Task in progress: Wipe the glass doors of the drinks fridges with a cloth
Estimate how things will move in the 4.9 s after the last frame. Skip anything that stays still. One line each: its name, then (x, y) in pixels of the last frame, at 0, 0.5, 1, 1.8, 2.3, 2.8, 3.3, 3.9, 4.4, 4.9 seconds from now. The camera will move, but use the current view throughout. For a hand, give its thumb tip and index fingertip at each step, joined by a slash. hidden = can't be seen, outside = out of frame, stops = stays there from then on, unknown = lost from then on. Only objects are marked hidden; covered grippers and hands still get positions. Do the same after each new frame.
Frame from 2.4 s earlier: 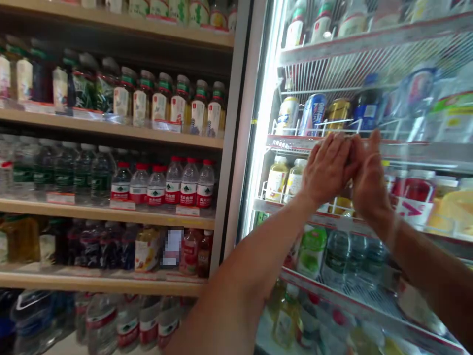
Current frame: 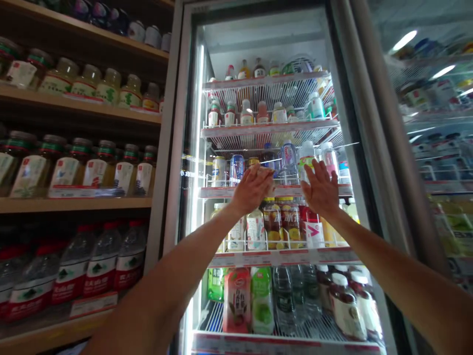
small beige cleaning cloth: (263, 177) (229, 177) (214, 172) (199, 182) (221, 189) (261, 215) (223, 203) (228, 244) (230, 203) (225, 174)
left hand: (257, 180)/(261, 169) (234, 181)/(236, 168) (230, 179)/(227, 166) (219, 189)/(220, 174) (230, 197)/(235, 183) (255, 217)/(267, 208) (228, 215)/(236, 202) (221, 247)/(234, 237) (234, 211)/(242, 198) (240, 188)/(244, 173)
right hand: (302, 181)/(304, 164) (302, 181)/(304, 164) (302, 181)/(303, 164) (302, 181)/(303, 166) (302, 181)/(304, 166) (300, 194)/(300, 177) (300, 201)/(300, 182) stops

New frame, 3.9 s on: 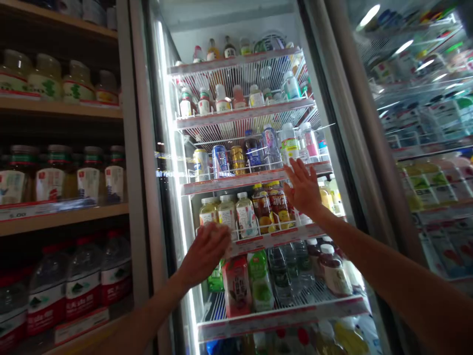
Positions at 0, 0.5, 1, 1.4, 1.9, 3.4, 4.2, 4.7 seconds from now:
small beige cleaning cloth: (218, 237) (214, 196) (204, 166) (200, 164) (214, 168) (255, 138) (243, 91) (236, 94)
left hand: (212, 241)/(222, 229) (220, 203)/(226, 189) (222, 178)/(225, 163) (219, 172)/(218, 158) (222, 174)/(223, 159) (217, 155)/(204, 139) (190, 110)/(176, 91) (196, 99)/(177, 74)
right hand: (283, 184)/(281, 166) (284, 183)/(282, 165) (285, 182)/(283, 167) (286, 183)/(283, 167) (286, 183)/(284, 167) (261, 145)/(257, 130) (248, 100)/(243, 84) (248, 96)/(240, 84)

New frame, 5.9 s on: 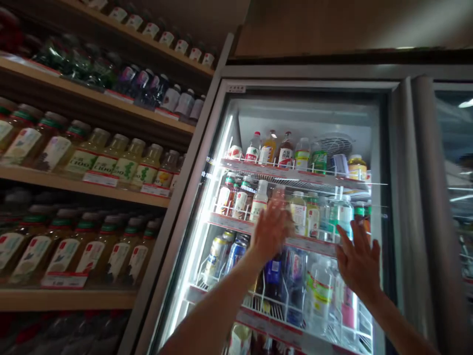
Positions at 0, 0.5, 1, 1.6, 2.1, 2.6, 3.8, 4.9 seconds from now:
small beige cleaning cloth: (281, 217) (281, 218) (262, 215) (259, 217) (327, 253) (293, 237) (305, 243) (231, 214)
left hand: (280, 226)/(280, 210) (285, 226)/(285, 209) (262, 222)/(259, 206) (262, 223)/(259, 206) (321, 258)/(325, 242) (291, 241)/(295, 225) (301, 251)/(308, 237) (252, 224)/(250, 207)

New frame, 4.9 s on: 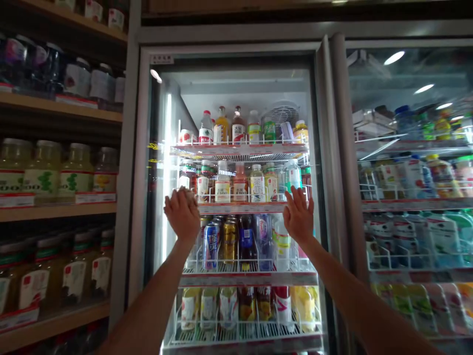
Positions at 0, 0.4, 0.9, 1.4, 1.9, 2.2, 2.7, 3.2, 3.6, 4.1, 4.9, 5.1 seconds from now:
small beige cleaning cloth: (186, 200) (184, 201) (194, 205) (228, 211) (232, 213) (241, 215) (208, 201) (194, 197) (200, 200) (225, 217) (256, 210) (276, 191)
left hand: (210, 204)/(205, 190) (206, 205)/(200, 190) (212, 208)/(206, 193) (228, 215)/(230, 200) (228, 213)/(232, 198) (235, 216)/(238, 202) (216, 207)/(215, 192) (211, 203)/(206, 188) (216, 208)/(212, 192) (223, 220)/(220, 201) (212, 222)/(201, 205) unknown
right hand: (286, 206)/(285, 190) (286, 208)/(286, 191) (286, 208)/(286, 190) (285, 209)/(286, 191) (286, 209)/(284, 193) (286, 209)/(285, 192) (286, 209)/(286, 193) (286, 209)/(286, 193) (286, 209)/(286, 193) (253, 225)/(244, 209) (263, 224)/(255, 211) (270, 204)/(264, 190)

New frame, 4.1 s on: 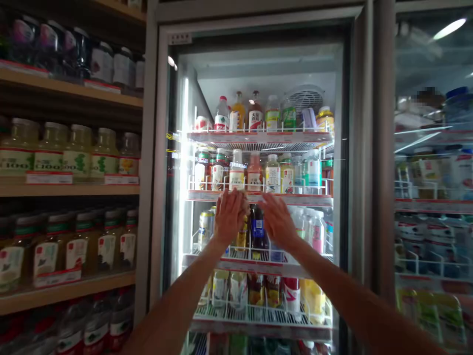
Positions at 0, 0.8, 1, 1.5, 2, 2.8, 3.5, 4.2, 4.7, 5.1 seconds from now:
small beige cleaning cloth: (239, 205) (271, 200) (294, 182) (330, 169) (288, 185) (260, 165) (304, 140) (257, 128) (191, 156) (174, 197)
left hand: (237, 208)/(235, 190) (227, 209)/(216, 192) unknown
right hand: (268, 216)/(259, 199) (277, 215)/(270, 201) (286, 195)/(281, 181) (318, 197)/(315, 181) (284, 201)/(280, 185) (263, 173)/(260, 157) (283, 156)/(287, 140) (243, 155)/(237, 139) (194, 173)/(183, 164) (185, 208)/(171, 204)

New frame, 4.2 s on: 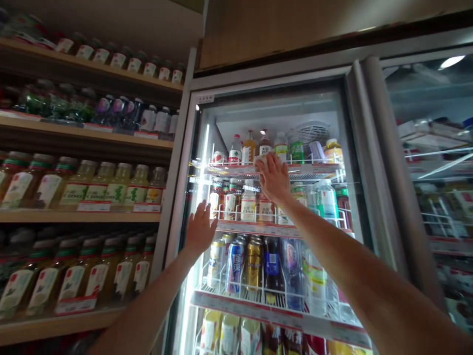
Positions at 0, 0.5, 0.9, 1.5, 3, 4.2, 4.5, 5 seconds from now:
small beige cleaning cloth: (266, 163) (207, 188) (189, 226) (240, 242) (325, 289) (259, 240) (240, 239) (199, 266)
left hand: (215, 218)/(211, 204) (184, 239)/(184, 225) (169, 244)/(169, 228) (216, 260)/(217, 241) (272, 286)/(274, 266) (228, 291)/(228, 268) (213, 287)/(216, 265) (181, 289)/(183, 267)
right hand: (254, 186)/(248, 172) (209, 203)/(201, 195) (199, 237)/(186, 233) (247, 258)/(233, 248) (336, 300)/(318, 286) (259, 273)/(248, 255) (242, 271)/(230, 254) (204, 275)/(192, 264)

